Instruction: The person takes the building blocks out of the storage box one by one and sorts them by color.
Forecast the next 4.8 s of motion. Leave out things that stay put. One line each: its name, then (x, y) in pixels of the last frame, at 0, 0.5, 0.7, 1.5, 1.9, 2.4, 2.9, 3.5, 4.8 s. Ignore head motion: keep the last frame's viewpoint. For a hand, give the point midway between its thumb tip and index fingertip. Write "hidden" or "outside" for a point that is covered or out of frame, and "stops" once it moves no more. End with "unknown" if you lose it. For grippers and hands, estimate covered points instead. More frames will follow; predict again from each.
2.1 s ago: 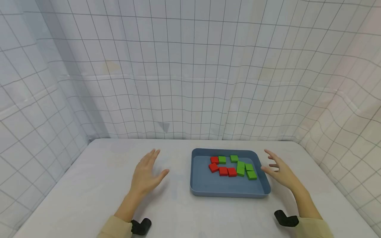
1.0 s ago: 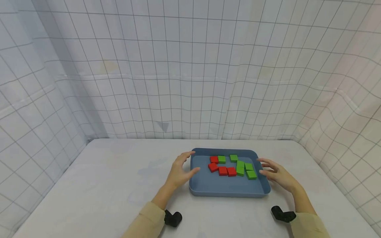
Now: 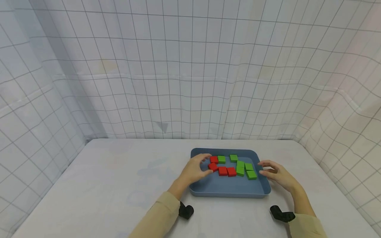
red square block: (213, 167) (213, 167) (213, 167) (213, 167) (213, 166) (212, 161) (193, 154) (183, 159) (182, 162)
left hand: (206, 163) (207, 166) (207, 167) (207, 168) (206, 166) (204, 162) (186, 155) (177, 159) (175, 162)

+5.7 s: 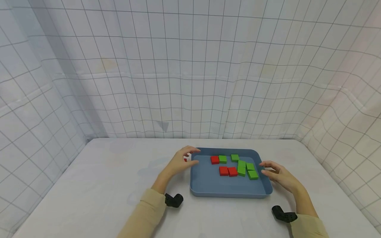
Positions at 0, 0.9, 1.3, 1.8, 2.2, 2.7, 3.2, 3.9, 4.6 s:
red square block: (224, 171) (224, 171) (224, 171) (224, 171) (224, 171) (224, 170) (222, 165) (205, 161) (182, 158)
left hand: (193, 156) (216, 167) (217, 169) (217, 171) (217, 171) (217, 169) (216, 166) (198, 162) (176, 159)

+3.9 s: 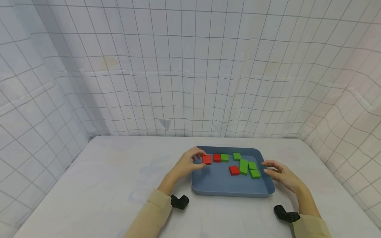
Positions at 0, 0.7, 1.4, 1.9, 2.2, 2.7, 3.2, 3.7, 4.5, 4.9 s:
red square block: (207, 159) (184, 157) (175, 159) stops
left hand: (200, 160) (178, 158) (169, 159) (169, 160) (169, 160) (170, 156) (186, 153) (203, 158) (223, 164) (228, 167)

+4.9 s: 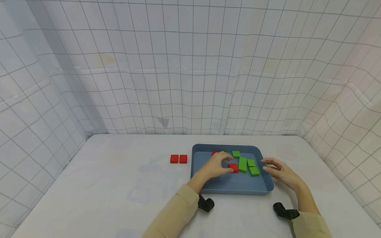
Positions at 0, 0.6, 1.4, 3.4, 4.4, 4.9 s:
red square block: (234, 168) (234, 168) (234, 168) (194, 154) (164, 156) (165, 158)
left hand: (227, 165) (228, 167) (227, 168) (187, 154) (157, 156) (158, 157)

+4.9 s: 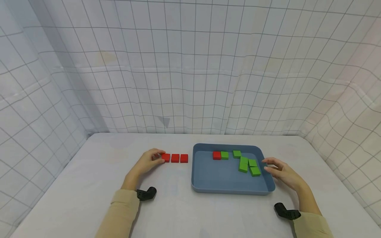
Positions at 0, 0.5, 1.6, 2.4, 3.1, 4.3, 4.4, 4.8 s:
left hand: (159, 156) (159, 157) (176, 149) (204, 154) (209, 155) (212, 160) stops

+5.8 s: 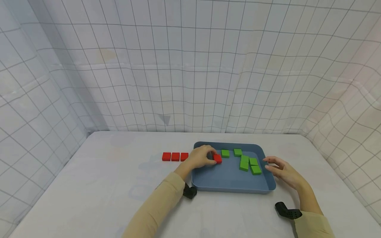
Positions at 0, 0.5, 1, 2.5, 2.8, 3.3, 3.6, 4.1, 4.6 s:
red square block: (217, 158) (217, 156) (206, 155) (157, 153) stops
left hand: (210, 158) (210, 156) (199, 155) (150, 153) (149, 154) (150, 155) (150, 155) (150, 152) (163, 143)

